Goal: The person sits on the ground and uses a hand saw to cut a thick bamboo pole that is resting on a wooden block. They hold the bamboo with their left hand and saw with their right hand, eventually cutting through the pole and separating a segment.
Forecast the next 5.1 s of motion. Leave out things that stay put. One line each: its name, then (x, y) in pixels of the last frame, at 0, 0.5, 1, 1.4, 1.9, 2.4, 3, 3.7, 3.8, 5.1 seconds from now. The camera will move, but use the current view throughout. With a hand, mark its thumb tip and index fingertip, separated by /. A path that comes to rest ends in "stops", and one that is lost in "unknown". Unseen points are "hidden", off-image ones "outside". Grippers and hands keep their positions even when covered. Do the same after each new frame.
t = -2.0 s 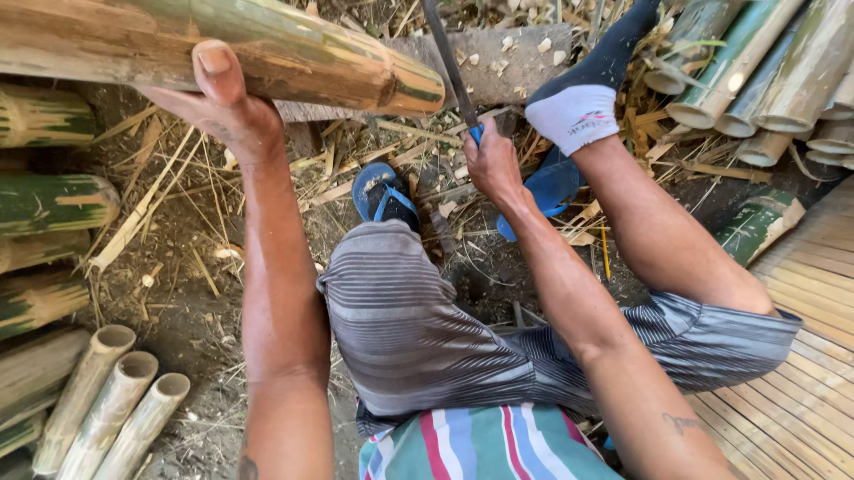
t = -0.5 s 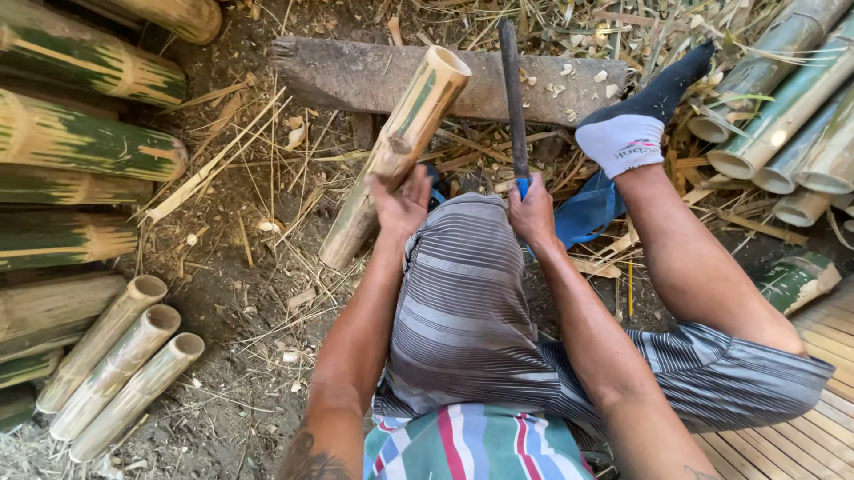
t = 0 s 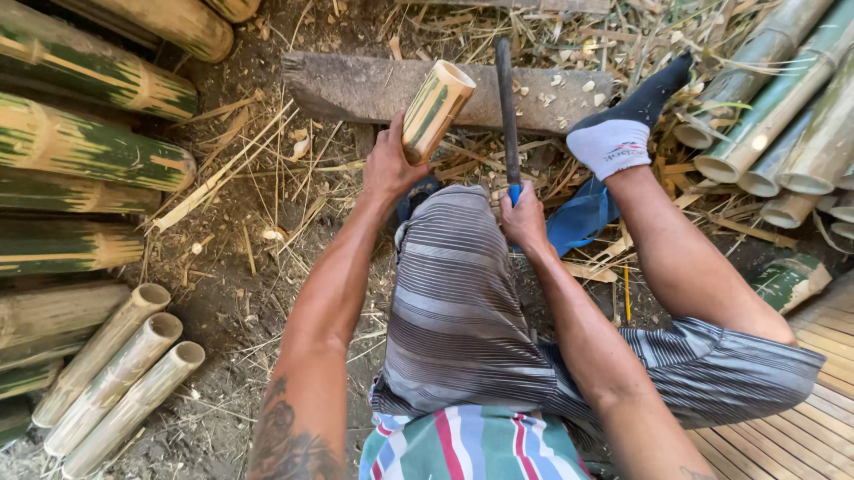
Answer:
thick partly shaved bamboo tube: (419, 133) (451, 40) (451, 24) (430, 21) (411, 13) (391, 32) (400, 33) (406, 34) (407, 37) (394, 43)
blue-handled machete: (508, 123) (511, 123) (509, 127) (488, 102) (497, 85) (484, 92) (474, 79) (446, 80) (498, 103) (527, 109)
left hand: (430, 166)/(397, 104) outside outside outside (405, 0)/outside (393, 19)/outside (402, 27)/(278, 14) (411, 21)/(266, 3) (413, 22)/(267, 5) outside/(247, 1)
right hand: (503, 191)/(514, 189) (504, 188)/(515, 185) (507, 188)/(518, 188) (492, 183)/(501, 171) (492, 172)/(494, 178) (503, 180)/(509, 187) (491, 179)/(499, 172) (485, 176)/(493, 167) (501, 175)/(504, 176) (521, 177)/(529, 172)

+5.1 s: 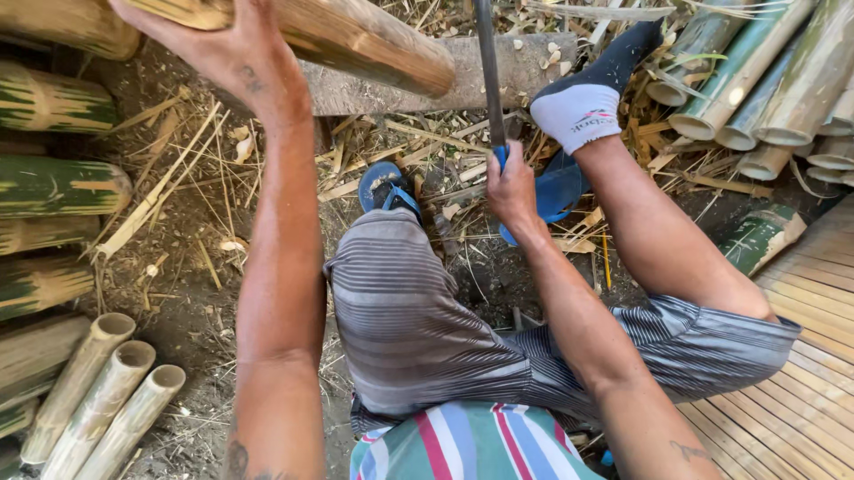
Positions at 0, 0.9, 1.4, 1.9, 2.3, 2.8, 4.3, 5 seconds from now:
thick partly shaved bamboo tube: (314, 20) (330, 32) (320, 30) (307, 34) (302, 29) (297, 34) (287, 33) (284, 29)
blue-handled machete: (490, 73) (463, 70) (462, 69) (456, 75) (470, 64) (472, 61) (468, 64) (481, 51)
left hand: outside outside/(82, 14) outside/(89, 10) outside/(90, 4) outside/(84, 7) (228, 1)/(88, 9) (219, 13)/(96, 18) (218, 12)/(101, 1)
right hand: (489, 154)/(498, 146) (470, 127)/(484, 114) (468, 129)/(484, 115) (467, 128)/(481, 119) (471, 128)/(485, 115) (473, 126)/(484, 118) (473, 129)/(487, 121) (483, 122)/(499, 107)

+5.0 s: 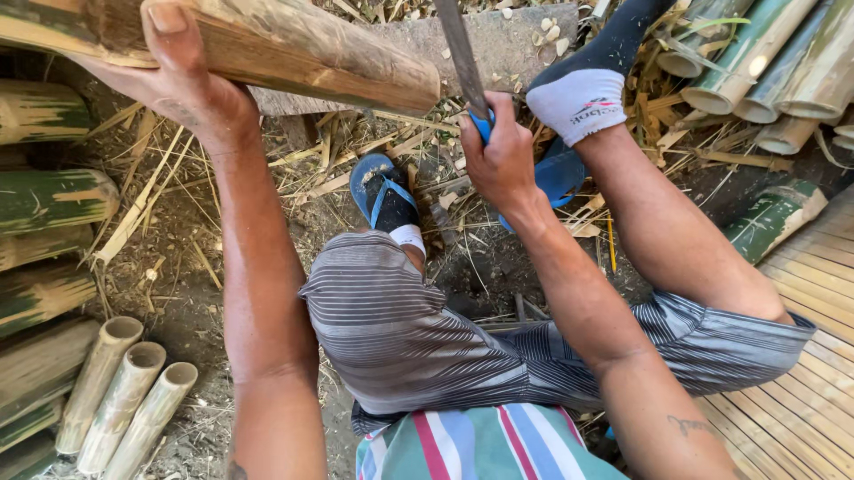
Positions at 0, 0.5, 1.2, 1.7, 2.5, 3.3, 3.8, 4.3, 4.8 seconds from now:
thick partly shaved bamboo tube: (247, 37) (251, 40) (254, 31) (268, 35) (242, 34) (236, 44) (240, 47) (239, 41) (223, 47)
blue-handled machete: (458, 44) (438, 50) (453, 71) (450, 50) (445, 49) (450, 50) (459, 41) (448, 47) (442, 58)
left hand: (172, 28)/(50, 26) (192, 33)/(71, 35) (185, 36)/(52, 27) outside/(34, 38) (158, 17)/(35, 38) (155, 44)/(38, 57) (175, 49)/(63, 57) (183, 39)/(71, 45) (104, 37)/outside
right hand: (466, 120)/(481, 103) (453, 125)/(469, 111) (472, 158)/(482, 149) (455, 121)/(469, 111) (455, 122)/(470, 116) (452, 123)/(465, 112) (461, 122)/(475, 106) (457, 122)/(472, 109) (459, 142)/(469, 146)

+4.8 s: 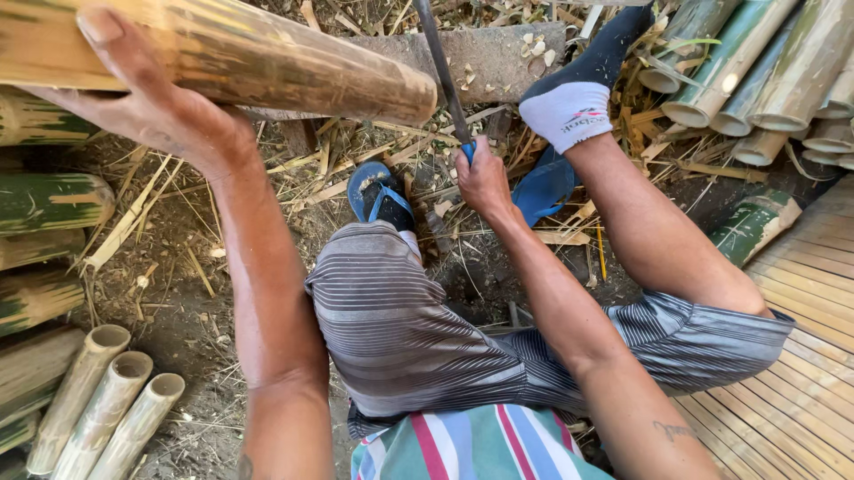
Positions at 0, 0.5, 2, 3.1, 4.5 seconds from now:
thick partly shaved bamboo tube: (233, 52) (252, 39) (245, 52) (238, 44) (228, 47)
blue-handled machete: (442, 69) (450, 50) (456, 54) (429, 53) (448, 47)
left hand: (121, 38)/(10, 69) (143, 30)/(31, 47) (158, 61)/(76, 71) (169, 34)/(35, 62) (172, 50)/(51, 47)
right hand: (458, 150)/(467, 154) (457, 116)/(472, 105) (461, 122)/(473, 115) (447, 124)/(458, 120) (459, 124)/(470, 124)

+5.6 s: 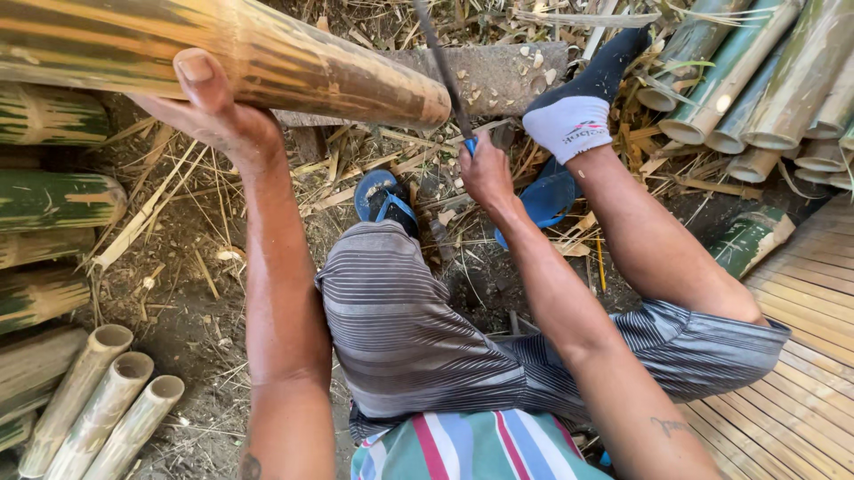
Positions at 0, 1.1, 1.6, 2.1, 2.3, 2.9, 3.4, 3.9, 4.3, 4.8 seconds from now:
thick partly shaved bamboo tube: (260, 55) (258, 44) (261, 43) (260, 43) (255, 48) (262, 48) (268, 47) (251, 54) (267, 43) (277, 41)
blue-handled machete: (443, 69) (473, 49) (480, 46) (466, 51) (483, 41) (461, 52) (459, 57) (459, 71) (467, 61) (447, 61)
left hand: (198, 67)/(90, 54) (198, 39)/(88, 58) (201, 46)/(95, 59) (207, 50)/(92, 53) (190, 56)/(96, 55) (203, 53)/(100, 51) (227, 55)/(107, 41) (164, 47)/(62, 71) (181, 34)/(54, 47) (199, 20)/(67, 44)
right hand: (463, 145)/(470, 146) (480, 126)/(492, 115) (483, 120)/(497, 114) (476, 133)/(490, 125) (482, 126)/(496, 113) (475, 128)/(488, 118) (471, 138)/(484, 132) (477, 158)/(483, 149) (473, 130)/(486, 118) (464, 125)/(472, 121)

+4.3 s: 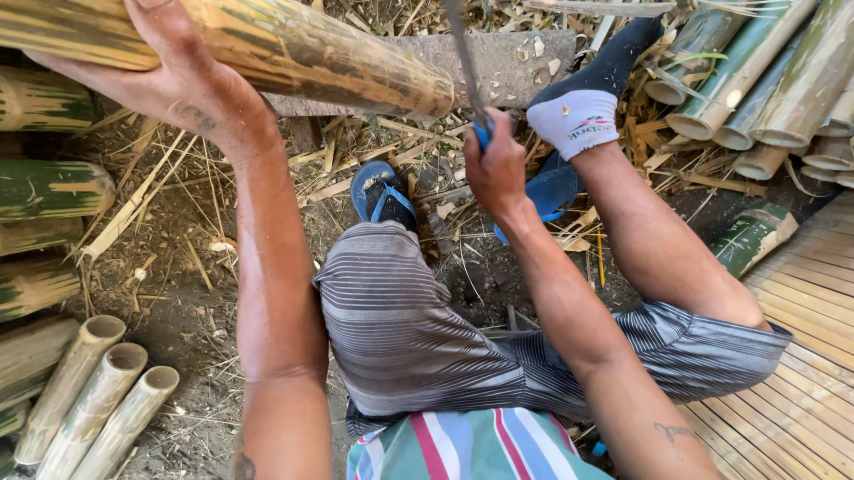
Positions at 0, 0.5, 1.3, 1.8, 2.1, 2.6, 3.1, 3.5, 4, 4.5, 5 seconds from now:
thick partly shaved bamboo tube: (260, 40) (271, 38) (256, 39) (246, 52) (253, 49) (251, 49) (253, 47) (259, 47) (254, 51) stops
blue-handled machete: (466, 60) (444, 59) (500, 42) (460, 57) (441, 62) (440, 60) (454, 66) (446, 58) (465, 54) (450, 52) (472, 49)
left hand: (170, 31)/(36, 42) (189, 16)/(49, 39) (173, 29)/(59, 45) (189, 56)/(67, 50) (185, 55)/(69, 49) (180, 71)/(77, 46) (156, 38)/(53, 45) (160, 35)/(60, 45) (161, 52)/(68, 52) (181, 54)/(79, 38) (165, 64)/(77, 40)
right hand: (471, 130)/(484, 118) (462, 124)/(470, 121) (486, 124)/(502, 108) (470, 132)/(484, 118) (470, 131)/(478, 126) (468, 131)/(479, 123) (470, 140)/(480, 136) (462, 133)/(472, 130) (470, 126)/(482, 120) (465, 131)/(477, 125) (473, 128)/(485, 116)

